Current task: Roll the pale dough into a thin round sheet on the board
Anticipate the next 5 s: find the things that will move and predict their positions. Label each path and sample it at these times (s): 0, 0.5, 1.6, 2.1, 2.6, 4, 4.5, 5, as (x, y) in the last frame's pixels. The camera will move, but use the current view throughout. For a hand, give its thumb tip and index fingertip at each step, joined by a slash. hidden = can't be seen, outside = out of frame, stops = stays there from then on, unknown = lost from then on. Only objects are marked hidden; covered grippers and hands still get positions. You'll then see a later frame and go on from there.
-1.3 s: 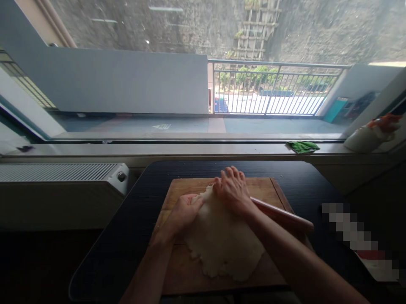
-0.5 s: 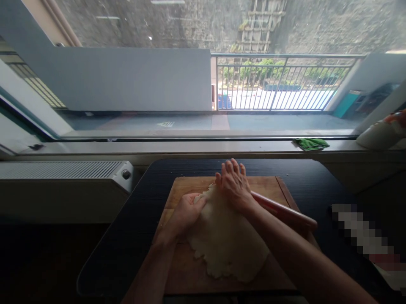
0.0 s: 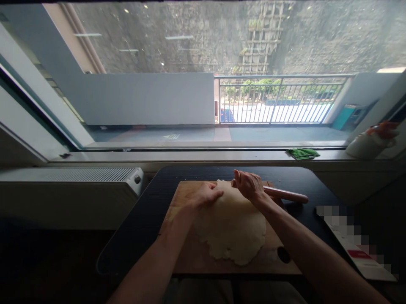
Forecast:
pale dough sheet: (231, 223) (227, 213) (227, 212) (227, 220) (228, 220) (231, 220) (228, 216) (226, 215)
wooden rolling pin: (271, 192) (268, 203) (268, 207) (264, 200) (263, 198) (264, 200) (260, 204) (259, 202)
left hand: (223, 192)/(220, 196) (211, 192)/(211, 195) (209, 196)/(210, 198) (209, 206)/(210, 209) (209, 206)/(209, 210) (214, 188)/(212, 194) (208, 204)/(208, 205) (208, 204)/(208, 206)
right hand: (236, 173)/(238, 182) (229, 178)/(231, 180) (226, 176)/(230, 177) (222, 178)/(225, 182) (219, 177)/(222, 176) (225, 174)/(230, 179) (225, 182)/(228, 184) (223, 179)/(226, 178)

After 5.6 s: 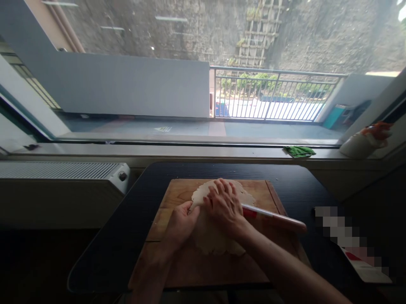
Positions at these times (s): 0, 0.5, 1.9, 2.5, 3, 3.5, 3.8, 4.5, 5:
pale dough sheet: (221, 223) (224, 216) (217, 226) (219, 224) (217, 225) (218, 225) (217, 225) (220, 223) (219, 231)
wooden rolling pin: (256, 214) (260, 203) (263, 210) (251, 194) (248, 192) (249, 195) (249, 192) (250, 196) (195, 203)
left hand: (204, 206)/(203, 208) (203, 206)/(203, 208) (197, 210)/(196, 207) (197, 213)/(198, 213) (197, 214)/(197, 217) (197, 215)/(196, 217) (197, 214)/(196, 218) (195, 215)/(197, 213) (194, 234)/(193, 241)
right hand: (212, 184)/(215, 179) (215, 174)/(221, 172) (221, 200)/(226, 202) (217, 177)/(218, 175) (213, 180)/(216, 179) (210, 183)/(211, 180) (211, 178)/(213, 178) (240, 178)/(243, 186) (200, 183)/(204, 189)

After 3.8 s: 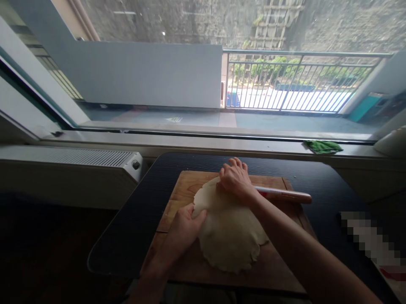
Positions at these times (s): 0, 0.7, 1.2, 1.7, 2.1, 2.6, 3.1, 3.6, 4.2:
wooden rolling pin: (265, 193) (266, 197) (205, 199) (203, 194) (205, 190) (198, 196) (183, 203) (188, 202) (226, 203)
left hand: (208, 212)/(207, 215) (206, 213)/(208, 210) (204, 233)/(203, 239) (203, 234)/(203, 241) (205, 233)/(203, 241) (206, 234)/(203, 241) (203, 233)/(204, 238) (203, 233)/(205, 238) (207, 234)/(204, 241)
right hand: (223, 174)/(224, 174) (256, 176)/(258, 184) (212, 179)/(215, 186) (209, 176)/(210, 169) (211, 174)/(214, 166) (198, 189)/(205, 197) (201, 177)/(201, 181) (207, 172)/(207, 173) (255, 184)/(255, 193)

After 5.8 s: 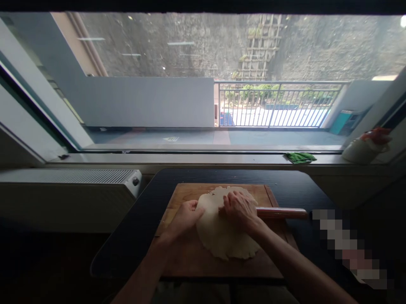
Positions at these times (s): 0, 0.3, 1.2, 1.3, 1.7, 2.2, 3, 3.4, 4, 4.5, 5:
wooden rolling pin: (263, 213) (258, 209) (256, 203) (254, 205) (250, 204) (251, 198) (253, 206) (263, 210) (255, 202) (260, 207) (261, 210)
left hand: (208, 208)/(208, 211) (205, 208)/(207, 212) (203, 207)/(195, 194) (203, 208)/(197, 194) (203, 209)/(202, 199) (201, 211)/(199, 199) (203, 211)/(204, 200) (203, 210)/(204, 200) (203, 210)/(205, 201) (204, 191)/(206, 193) (211, 192)/(210, 196)
right hand: (226, 195)/(229, 202) (219, 187)/(222, 187) (220, 179)/(222, 183) (216, 189)/(219, 193) (211, 189)/(212, 189) (212, 183)/(214, 181) (232, 199)/(240, 203) (235, 198)/(244, 205) (224, 189)/(224, 188) (232, 191)/(230, 191) (234, 191)/(237, 193)

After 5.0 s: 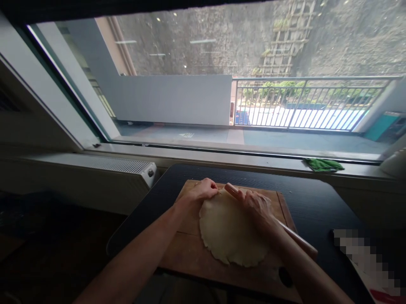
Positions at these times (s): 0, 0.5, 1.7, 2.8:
wooden rolling pin: (270, 219) (270, 219) hidden (257, 207)
left hand: (219, 192)/(217, 195) (221, 190)/(222, 193) (223, 202)/(224, 194) (204, 211)/(208, 205)

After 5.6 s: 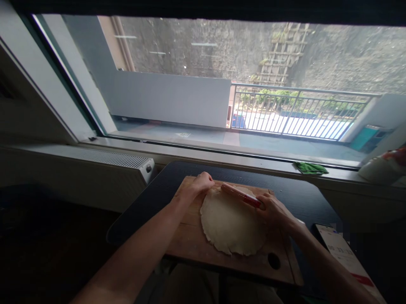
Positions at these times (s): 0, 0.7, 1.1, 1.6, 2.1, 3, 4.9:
wooden rolling pin: (262, 205) (255, 205) (252, 205) (253, 196) (242, 203) (240, 196) (272, 205)
left hand: (216, 183)/(213, 186) (204, 199)/(206, 198) (203, 201)/(207, 199) (202, 201)/(206, 199) (202, 221)/(198, 210) (201, 221)/(197, 215) unknown
right hand: (258, 208)/(256, 205) (225, 186)/(228, 179) (221, 190)/(223, 180) (223, 178)/(228, 181) (216, 189)/(218, 193) (208, 180)/(212, 172) (265, 191)/(263, 195)

